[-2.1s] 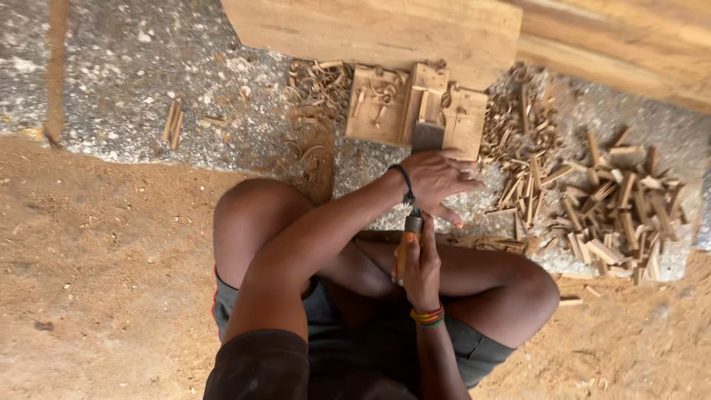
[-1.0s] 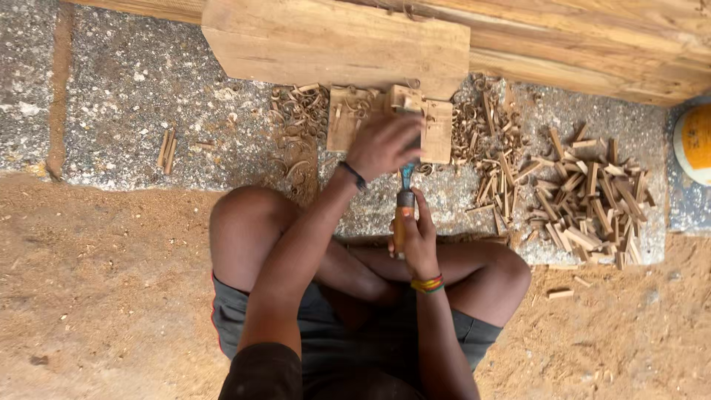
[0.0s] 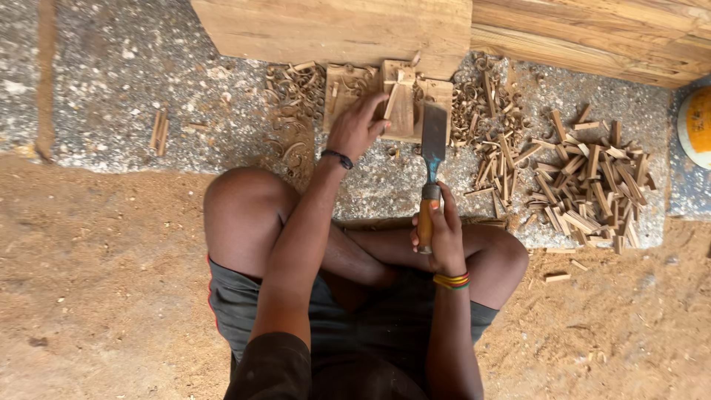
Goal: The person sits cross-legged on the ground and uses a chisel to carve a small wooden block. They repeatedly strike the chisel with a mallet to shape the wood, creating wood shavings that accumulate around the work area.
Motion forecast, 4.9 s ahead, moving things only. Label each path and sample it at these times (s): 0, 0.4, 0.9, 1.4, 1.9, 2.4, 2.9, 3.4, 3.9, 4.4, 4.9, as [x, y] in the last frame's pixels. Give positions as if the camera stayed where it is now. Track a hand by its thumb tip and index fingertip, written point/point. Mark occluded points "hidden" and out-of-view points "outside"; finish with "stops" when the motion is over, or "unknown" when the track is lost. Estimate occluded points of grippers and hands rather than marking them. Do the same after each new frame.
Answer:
wide chisel with wooden handle: [431, 178] [417, 182] [423, 188] [413, 186] [411, 188] [408, 186] [405, 164] [411, 168] [427, 181] [424, 179] [429, 183]
left hand: [389, 122]/[383, 95] [388, 119]/[373, 85] [410, 122]/[387, 68] [461, 196]/[471, 158] [461, 193]/[466, 153] [456, 195]/[462, 153] [459, 169]/[457, 129] [443, 145]/[440, 121] [393, 101]/[374, 91] [400, 96]/[378, 109] [454, 136]/[447, 100]
right hand: [433, 204]/[438, 182] [414, 210]/[425, 188] [417, 224]/[435, 202] [422, 223]/[427, 201] [423, 221]/[424, 199] [416, 216]/[419, 195] [412, 191]/[418, 170] [419, 199]/[424, 176] [429, 211]/[435, 191] [426, 210]/[433, 189] [430, 218]/[439, 197]

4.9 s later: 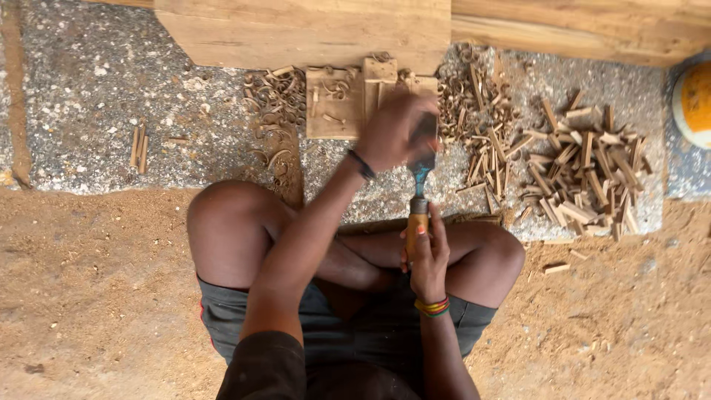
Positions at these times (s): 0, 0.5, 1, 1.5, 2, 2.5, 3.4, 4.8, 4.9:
wide chisel with wooden handle: [420, 189] [402, 194] [397, 189] [398, 166] [423, 186] [420, 190] [419, 190] [403, 200] [402, 201]
left hand: [444, 140]/[435, 101] [450, 186]/[457, 143] [446, 177]/[442, 149] [455, 160]/[450, 127] [379, 104]/[356, 81] [378, 95]/[368, 112] [386, 93]/[375, 102] [449, 187]/[434, 176] [450, 185]/[431, 176]
right hand: [421, 227]/[431, 203] [409, 228]/[415, 202] [404, 222]/[409, 199] [403, 206]/[410, 183] [423, 222]/[432, 198] [422, 225]/[430, 200] [421, 224]/[429, 199] [416, 239]/[419, 211] [416, 238]/[418, 211]

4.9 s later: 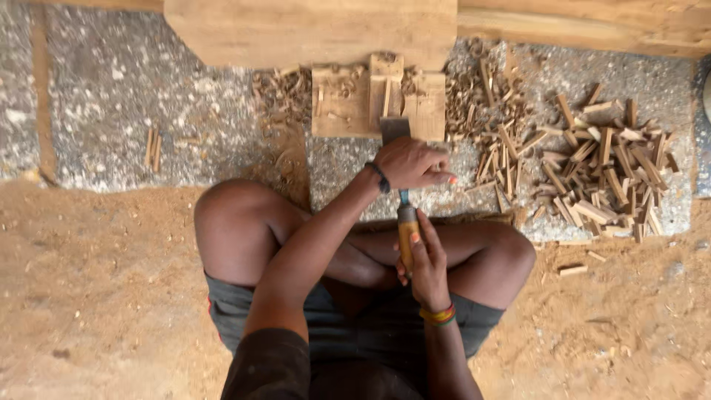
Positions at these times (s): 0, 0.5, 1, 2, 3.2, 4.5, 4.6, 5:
wide chisel with wooden handle: [403, 197] [398, 193] [399, 162] [414, 195] [406, 197] [402, 176] [402, 170] [403, 165]
left hand: [451, 180]/[433, 172] [446, 187]/[435, 168] [457, 149]/[440, 134] [457, 198]/[431, 191] [447, 190]/[422, 190] [440, 175]/[417, 172] [438, 172]/[425, 170] [444, 165]/[429, 159]
right hand: [416, 233]/[419, 207] [410, 229]/[413, 205] [404, 197]/[412, 174] [426, 231]/[428, 204] [419, 233]/[421, 204] [411, 205]/[415, 181] [412, 199]/[415, 176] [412, 199]/[416, 175]

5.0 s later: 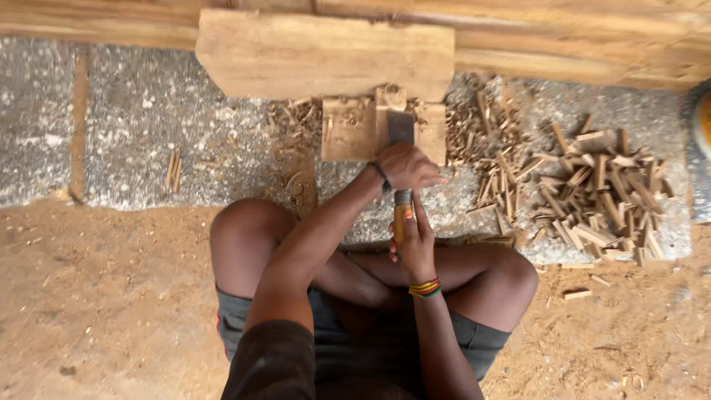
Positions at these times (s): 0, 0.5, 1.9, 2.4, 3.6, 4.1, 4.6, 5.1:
wide chisel with wooden handle: [402, 184] [437, 189] [399, 204] [399, 202] [406, 184] [430, 203] [419, 201] [404, 206]
left hand: [440, 185]/[426, 180] [389, 147]/[381, 128] [441, 205]/[442, 179] [439, 196]/[412, 193] [431, 174]/[431, 162] [382, 147]/[370, 126] [400, 144]/[386, 111] [447, 201]/[436, 189]
right hand: [410, 214]/[414, 193] [440, 219]/[448, 198] [407, 239]/[413, 215] [404, 234]/[412, 212] [412, 215]/[417, 192] [432, 233]/[439, 214] [424, 234]/[430, 211] [415, 236]/[418, 213]

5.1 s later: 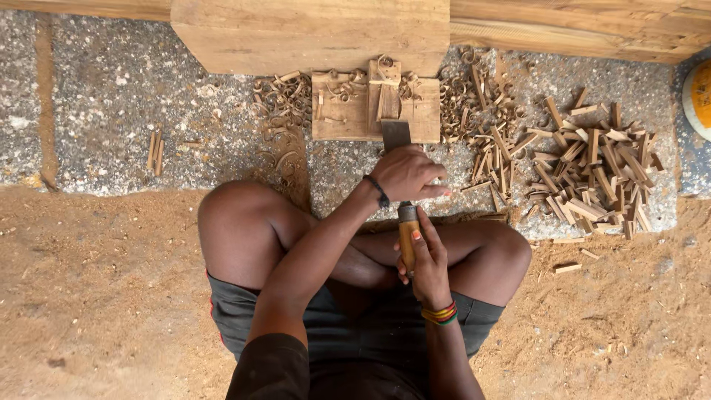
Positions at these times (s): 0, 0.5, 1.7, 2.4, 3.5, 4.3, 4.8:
wide chisel with wooden handle: [404, 198] [400, 195] [406, 173] [437, 191] [423, 192] [441, 195] [453, 199]
thin pale wooden strip: [381, 104] [381, 104] hidden [378, 98] hidden [94, 138] [94, 138]
left hand: [448, 193]/[437, 180] [442, 183]/[415, 181] [445, 161]/[429, 156] [371, 111]/[360, 114] [166, 137]/[139, 134] [532, 152]/[530, 145] [584, 144]/[576, 139]
right hand: [416, 231]/[419, 205] [413, 229]/[415, 205] [418, 208]/[421, 183] [439, 225]/[451, 201] [418, 228]/[436, 201] [427, 232]/[457, 203] [432, 247]/[441, 234]

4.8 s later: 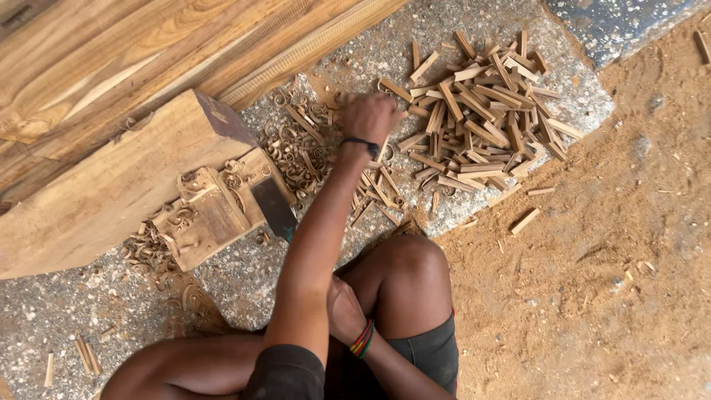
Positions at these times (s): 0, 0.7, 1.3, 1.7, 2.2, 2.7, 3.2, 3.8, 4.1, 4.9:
wide chisel with wooden handle: [299, 247] [278, 249] [263, 245] [260, 244] [270, 253] [274, 262] [271, 263] [271, 263] [271, 261] [281, 254]
small wooden strip: [398, 114] [222, 167] [201, 188] [197, 199] [177, 206] [184, 210] [192, 201] [207, 200] [196, 195] [192, 202]
left hand: [397, 114]/[390, 114] [238, 183]/[226, 188] [201, 183]/[196, 190] [185, 190]/[181, 200] [254, 226]/[238, 206] [184, 209]/[190, 199] [202, 203]/[189, 201] [206, 189]/[200, 196] [197, 185]/[190, 198] [220, 208]/[187, 188]
right hand: [303, 303]/[308, 284] [287, 293]/[299, 251] [269, 285]/[282, 242] [269, 286]/[279, 242] [280, 288]/[291, 256] [287, 295]/[293, 262] [282, 298]/[291, 262] [279, 298]/[291, 261] [285, 291]/[291, 261] [292, 287]/[300, 255]

